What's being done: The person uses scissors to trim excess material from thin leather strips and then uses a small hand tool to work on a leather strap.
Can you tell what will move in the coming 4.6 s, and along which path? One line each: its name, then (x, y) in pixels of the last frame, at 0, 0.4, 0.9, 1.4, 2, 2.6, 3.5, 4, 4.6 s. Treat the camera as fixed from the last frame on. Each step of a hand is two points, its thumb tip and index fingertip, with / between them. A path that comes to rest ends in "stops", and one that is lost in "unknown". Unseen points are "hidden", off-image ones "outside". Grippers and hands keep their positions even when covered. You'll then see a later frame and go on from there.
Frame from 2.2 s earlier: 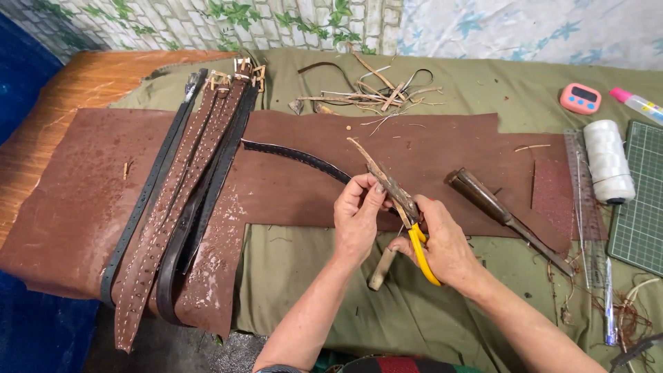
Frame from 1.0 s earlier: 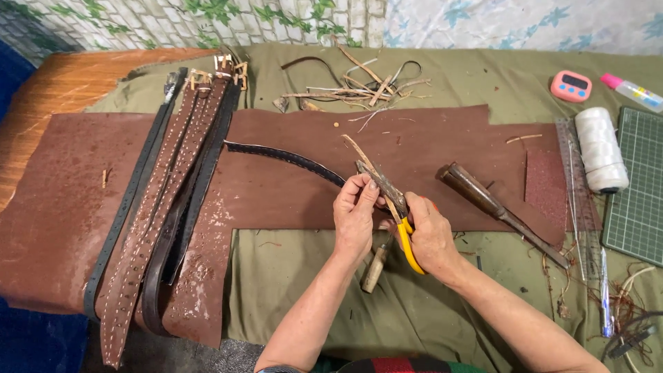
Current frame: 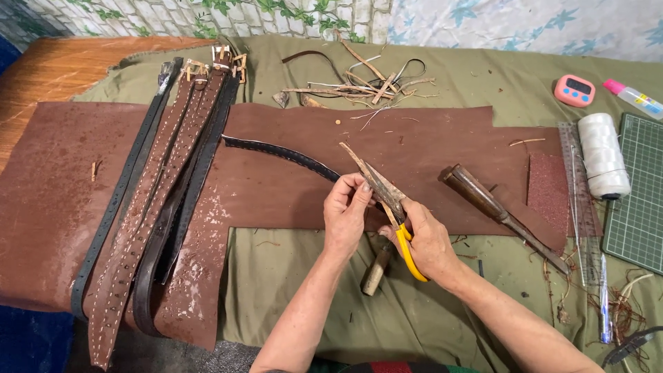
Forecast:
scissors with yellow and red handles: (400, 221) (396, 222) (397, 221) (402, 219) (431, 161) (436, 79) (447, 85) (402, 117) (444, 93)
thin tan leather strip: (368, 177) (364, 178) (363, 180) (363, 182) (358, 151) (378, 55) (400, 51) (338, 29) (378, 52)
wide mottled leather scrap: (392, 186) (389, 187) (390, 185) (389, 187) (384, 169) stops
left hand: (368, 181)/(368, 184) (367, 184)/(370, 189) (362, 185)/(367, 191) (365, 184)/(369, 186) (355, 147)/(355, 150) (378, 63)/(377, 59) (402, 82)/(402, 82) (357, 62)/(360, 64) (390, 78)/(389, 83)
right hand: (380, 229)/(397, 204) (378, 232)/(396, 208) (384, 229)/(398, 207) (384, 226)/(398, 209) (408, 177)/(415, 157) (404, 108)/(414, 79) (410, 102)/(426, 78) (380, 142)/(399, 103) (412, 111)/(419, 86)

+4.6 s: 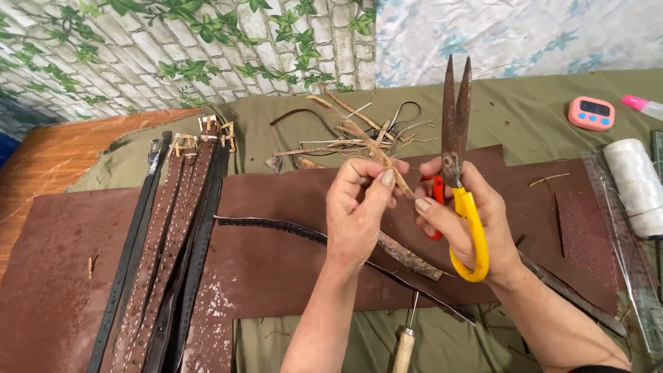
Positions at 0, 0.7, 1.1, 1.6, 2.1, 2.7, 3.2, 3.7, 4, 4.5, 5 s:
scissors with yellow and red handles: (454, 177) (446, 183) (407, 208) (404, 209) (403, 211) (401, 210) (401, 211) (405, 209) (419, 197) (480, 167) (461, 179)
thin tan leather strip: (371, 145) (317, 182) (310, 194) (307, 194) (304, 194) (303, 193) (301, 191) (303, 193) (303, 187) (383, 178) (371, 182)
left hand: (389, 173)/(388, 177) (373, 164)/(368, 162) (365, 164)/(359, 165) (367, 162)/(362, 164) (366, 161)/(362, 163) (367, 161)/(361, 160) (367, 162)/(361, 162) (366, 161)/(360, 162) (364, 164)/(358, 162) (415, 190)/(411, 177) (336, 159)/(341, 167)
right hand: (420, 201)/(423, 170) (416, 200)/(418, 175) (384, 239)/(381, 194) (383, 236)/(380, 197) (381, 240)/(380, 200) (379, 243)/(379, 198) (375, 246)/(378, 195) (384, 228)/(383, 204) (393, 211)/(397, 196) (433, 195)/(446, 162) (425, 212)/(431, 184)

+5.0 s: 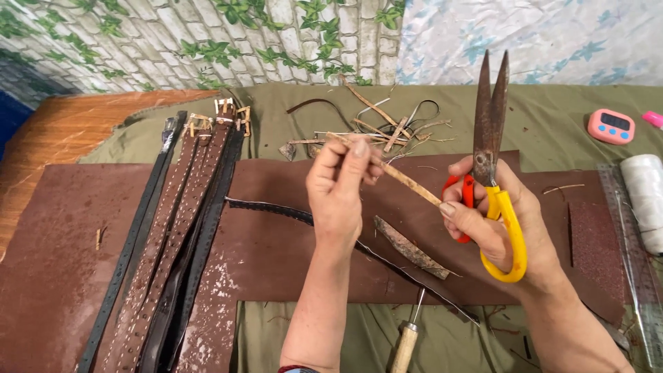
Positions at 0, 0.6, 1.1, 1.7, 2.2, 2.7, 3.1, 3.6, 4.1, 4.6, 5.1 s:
scissors with yellow and red handles: (485, 176) (475, 173) (487, 159) (477, 182) (422, 199) (419, 200) (415, 202) stops
thin tan leather strip: (394, 172) (385, 179) (414, 130) (402, 132) (348, 117) (352, 117) (350, 120) (350, 123) (349, 124) (341, 126) (343, 126)
left hand: (361, 146)/(366, 154) (331, 144)/(350, 145) (425, 173)/(427, 154) (410, 159)/(411, 156) (370, 148)/(373, 147) (370, 150)/(376, 150) (370, 149)/(378, 150) (368, 152)/(375, 152) (364, 151)/(371, 153) (355, 150)/(361, 149) (354, 155)/(360, 154)
right hand: (445, 207)/(453, 179) (439, 205)/(444, 180) (458, 193)/(454, 160) (436, 202)/(448, 170) (392, 238)/(423, 177) (391, 234)/(421, 180) (386, 237)/(417, 183) (389, 231)/(418, 184) (388, 229)/(416, 185) (381, 242)/(412, 186) (387, 229)/(411, 187)

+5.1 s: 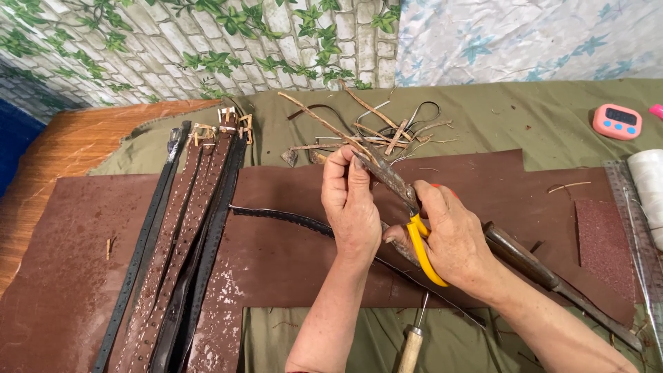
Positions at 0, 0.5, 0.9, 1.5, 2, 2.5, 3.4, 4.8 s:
thin tan leather strip: (340, 132) (340, 131) (333, 138) (337, 127) (342, 123) (344, 121) stops
left hand: (352, 159)/(358, 158) (351, 157)/(358, 156) (351, 157)/(358, 156) (368, 157)/(362, 147) (368, 155)/(359, 153) (369, 155)/(362, 151) (372, 156)/(366, 151) (375, 157)/(371, 154)

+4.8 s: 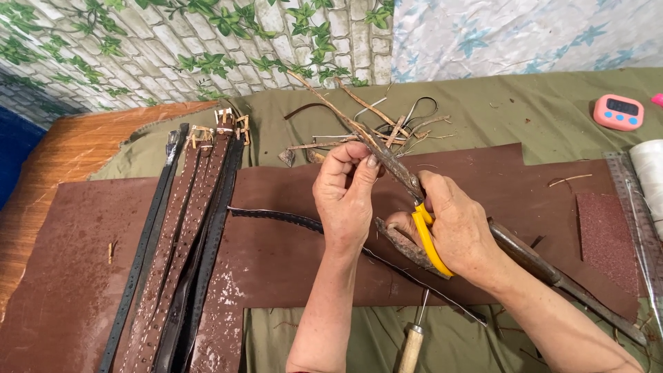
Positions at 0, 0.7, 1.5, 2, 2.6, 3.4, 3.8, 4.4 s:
scissors with yellow and red handles: (418, 200) (419, 201) (415, 199) (417, 201) (419, 201) (470, 141) (472, 154) (471, 142)
thin tan leather strip: (345, 118) (344, 114) (339, 126) (343, 123) (345, 124) (296, 138) (292, 130) (427, 228)
left hand: (372, 154)/(368, 151) (371, 155)/(367, 150) (367, 153)/(365, 147) (369, 154)/(365, 151) (373, 155)/(370, 151) (335, 161)/(342, 152) (317, 173)/(344, 178) (416, 251)/(425, 258)
right hand: (396, 221)/(415, 179) (399, 221)/(415, 180) (388, 224)/(414, 180) (399, 225)/(417, 182) (401, 224)/(415, 186) (463, 158)/(478, 137) (463, 166)/(472, 143) (465, 160)/(473, 134)

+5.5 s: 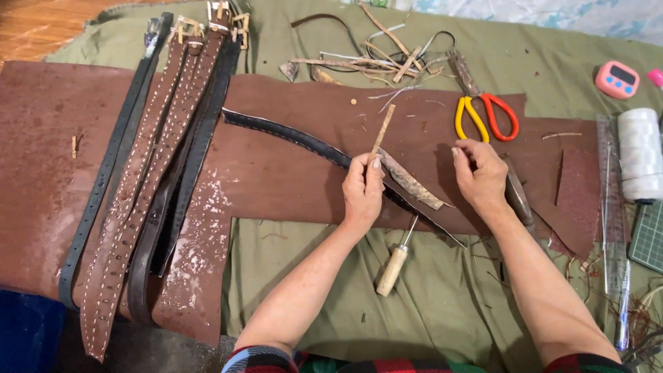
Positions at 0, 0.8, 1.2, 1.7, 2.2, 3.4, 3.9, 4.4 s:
thin tan leather strip: (379, 140) (381, 138) (382, 138) (384, 136) (377, 139) (472, 160) (430, 209) (424, 194)
wide mottled leather scrap: (410, 183) (410, 183) (403, 178) (400, 169) (390, 164) stops
short black leather strap: (342, 160) (342, 160) (342, 160) (342, 160) (342, 160) (342, 160) (354, 167) (333, 174)
left hand: (375, 162)/(380, 163) (375, 161)/(379, 160) (376, 160)/(378, 158) (379, 160)/(382, 159) (374, 161)/(379, 158) (415, 185)/(414, 172) (340, 159)/(345, 150) (314, 173)/(304, 154)
right hand: (457, 149)/(457, 143) (432, 204)/(431, 177) (430, 199)/(433, 179) (432, 179)/(431, 169) (461, 159)/(461, 151) (466, 152)/(461, 153) (441, 231)/(441, 212) (440, 205)/(446, 200)

